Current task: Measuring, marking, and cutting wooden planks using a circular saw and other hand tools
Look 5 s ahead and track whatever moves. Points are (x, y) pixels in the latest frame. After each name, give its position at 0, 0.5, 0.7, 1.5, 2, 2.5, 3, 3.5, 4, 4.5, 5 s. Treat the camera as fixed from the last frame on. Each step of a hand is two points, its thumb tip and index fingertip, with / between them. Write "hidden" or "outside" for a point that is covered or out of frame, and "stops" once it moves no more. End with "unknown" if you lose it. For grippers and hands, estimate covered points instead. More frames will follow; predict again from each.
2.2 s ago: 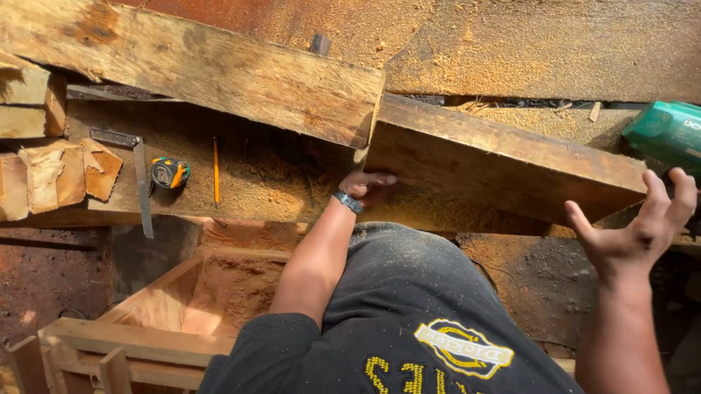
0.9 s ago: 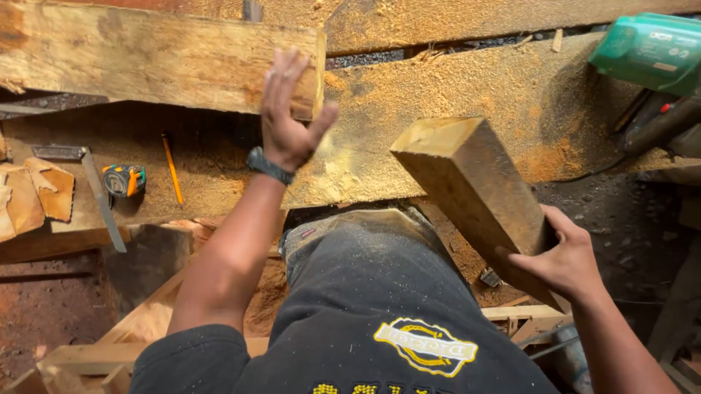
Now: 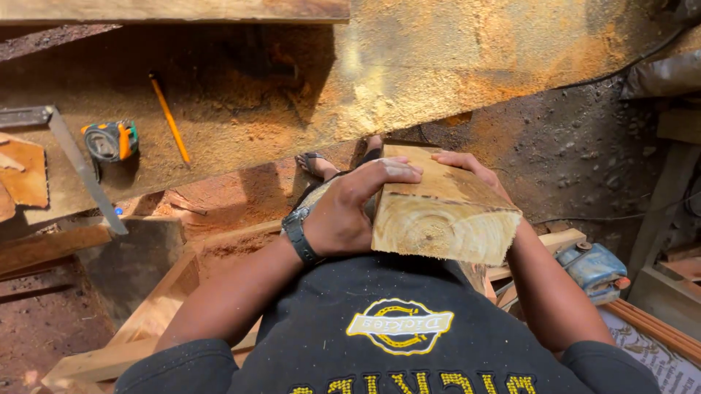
short sawn wooden block: (444, 206) (331, 235) (317, 239) (315, 240) (311, 249) (286, 272) (176, 202) (160, 144) (159, 111) (193, 66) (54, 33)
left hand: (414, 231)/(415, 181) (316, 288)/(291, 205) (296, 290)/(270, 220) (303, 291)/(269, 232) (302, 299)/(267, 245) (281, 310)/(221, 251) (274, 215)/(268, 174) unknown
right hand: (448, 186)/(442, 161) (374, 193)/(366, 168) (362, 192)/(356, 169) (357, 200)/(348, 172) (353, 198)/(341, 175) (340, 215)/(326, 180) (225, 178)/(203, 121) (151, 129)/(147, 80) (143, 15)/(135, 22) (274, 85)/(280, 75) (210, 92)/(209, 53)

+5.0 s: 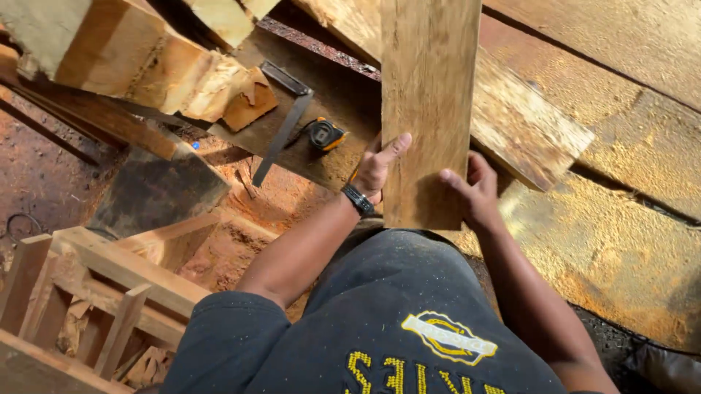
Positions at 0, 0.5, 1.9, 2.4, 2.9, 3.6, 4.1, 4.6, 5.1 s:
short sawn wooden block: (427, 98) (246, 18) outside stops
long pale plank with a brown knot: (498, 104) (498, 104) (498, 104) (498, 104) (463, 52) (519, 143) (520, 124) (508, 126) (544, 101)
left hand: (412, 132)/(406, 120) (219, 33)/(226, 24) (365, 66)/(369, 74) (449, 170)/(442, 149) (438, 191)/(438, 176) (413, 97)/(395, 95) (375, 46)/(375, 58) (435, 74)/(431, 75) outside/(467, 16)
right hand: (442, 171)/(454, 149) (328, 107)/(341, 44) (568, 188)/(565, 189) (529, 195)/(533, 183) (539, 159)/(539, 151) (676, 258)/(684, 268) (587, 210)/(616, 194) (656, 260)/(665, 283) outside

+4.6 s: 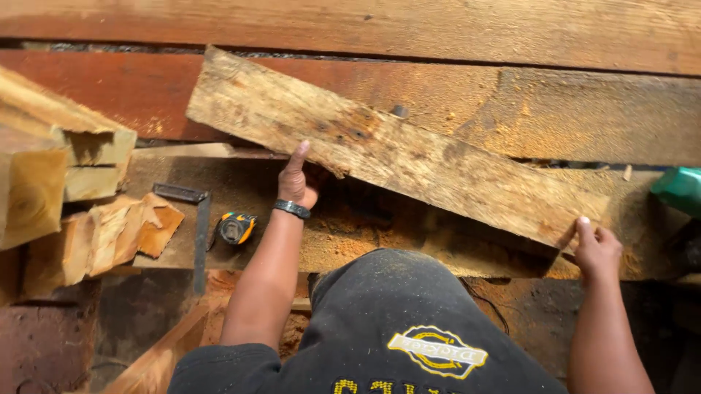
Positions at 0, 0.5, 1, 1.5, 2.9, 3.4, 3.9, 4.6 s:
long pale plank with a brown knot: (400, 151) (407, 127) (415, 79) (411, 89) (406, 13) (394, 8) stops
steel claw hammer: (372, 197) (372, 197) (372, 197) (372, 197) (390, 160) (408, 168) (584, 18) hidden
orange and teal tape measure: (235, 228) (235, 228) (235, 228) (235, 228) (235, 228) (235, 228) (235, 228) (250, 221)
left hand: (305, 144)/(308, 139) (326, 66)/(305, 87) (424, 94)/(432, 15) (364, 56)/(403, 22) (392, 168)/(367, 149) (386, 198)/(385, 181) (372, 210)/(362, 190) (255, 236)/(248, 205)
right hand: (582, 216)/(599, 235) (647, 197)/(637, 207) (661, 119)/(668, 157) (569, 201)/(590, 176) (613, 10)/(623, 21) (469, 148)/(463, 109) (561, 67)/(578, 52) (330, 231)/(316, 227)

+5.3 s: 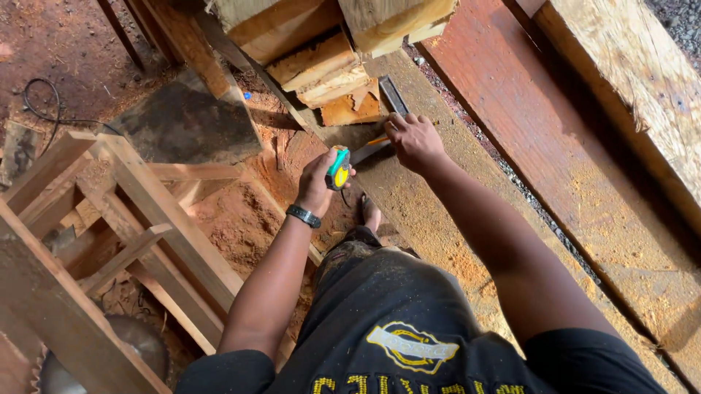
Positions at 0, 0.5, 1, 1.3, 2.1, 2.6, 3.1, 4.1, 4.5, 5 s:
short sawn wooden block: (389, 17) (389, 17) (389, 17) (389, 17) (389, 17) (389, 17) (389, 17) outside outside outside
orange and teal tape measure: (338, 169) (359, 204) (401, 227) (416, 234) (538, 265) (596, 342) (615, 386) hidden hidden hidden
orange pencil: (379, 139) (470, 213) (505, 211) (505, 208) outside outside (646, 393) hidden hidden hidden
metal try square: (378, 142) (441, 233) (469, 256) (479, 274) outside outside outside hidden hidden hidden
grey wooden block with curved scratches: (274, 22) (274, 22) (274, 22) (274, 22) (274, 22) (274, 22) (274, 22) outside outside outside
left hand: (336, 151)/(345, 151) (366, 193)/(365, 186) (409, 211)/(404, 208) (421, 220)/(415, 213) (542, 259)/(537, 249) (586, 352)/(608, 335) (577, 331)/(601, 311) outside outside outside
right hand: (399, 144)/(390, 131) (470, 237)/(484, 221) (483, 240)/(517, 208) (486, 238)/(501, 222) outside outside outside outside/(404, 9) (633, 72)/(618, 89) (501, 8)/(486, 43)

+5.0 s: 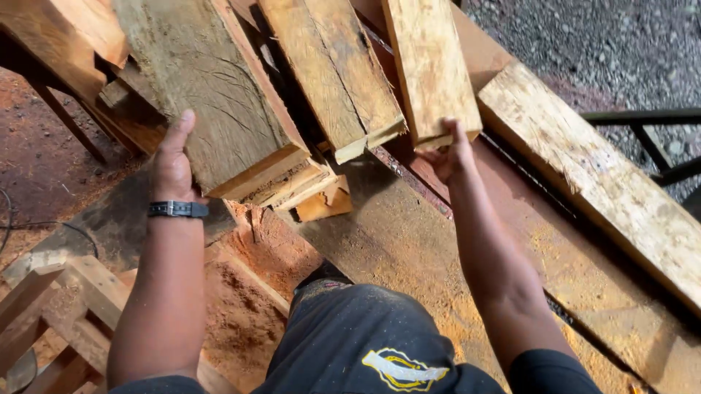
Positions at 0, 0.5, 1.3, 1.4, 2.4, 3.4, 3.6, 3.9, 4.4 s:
short sawn wooden block: (429, 60) (439, 143) stops
grey wooden block with curved scratches: (214, 93) (221, 97) (211, 88) (213, 93) (219, 99) (228, 106) (224, 99) (252, 119) (498, 32)
brown wooden block with a long crack: (332, 71) (332, 71) (405, 58) (443, 60) (426, 129) stops
yellowish wooden block: (318, 102) (318, 102) (318, 102) (318, 102) (350, 79) (434, 117) stops
left hand: (194, 119)/(188, 116) (189, 120)/(197, 107) (202, 123)/(174, 102) (202, 123)/(177, 105) (199, 122)/(178, 102) (191, 111)/(197, 103) (184, 111)/(193, 94) (237, 156)/(222, 133) (459, 9)/outside
right hand: (447, 114)/(439, 133) (360, 97)/(393, 58) (427, 63)/(428, 72) (472, 57)/(466, 61) (367, 74)/(382, 10) (355, 82)/(360, 58) (263, 99)/(268, 67) (292, 149)/(284, 92) (537, 47)/outside

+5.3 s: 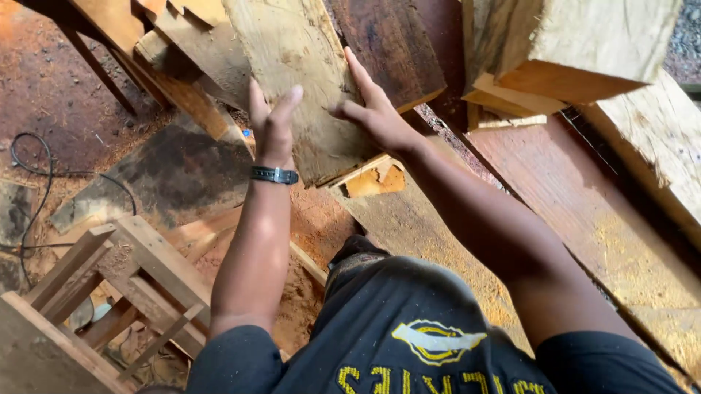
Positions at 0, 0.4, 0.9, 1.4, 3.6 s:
rough wooden block with a reddish face: (301, 88) (350, 149) (552, 235) hidden (673, 248)
left hand: (297, 86)/(249, 75) (340, 178)/(321, 173) (503, 236)/(496, 229) (572, 257)/(562, 226) (418, 272)/(381, 237)
right hand: (334, 105)/(347, 43) (408, 182)/(410, 150) (585, 315)/(616, 246) unknown

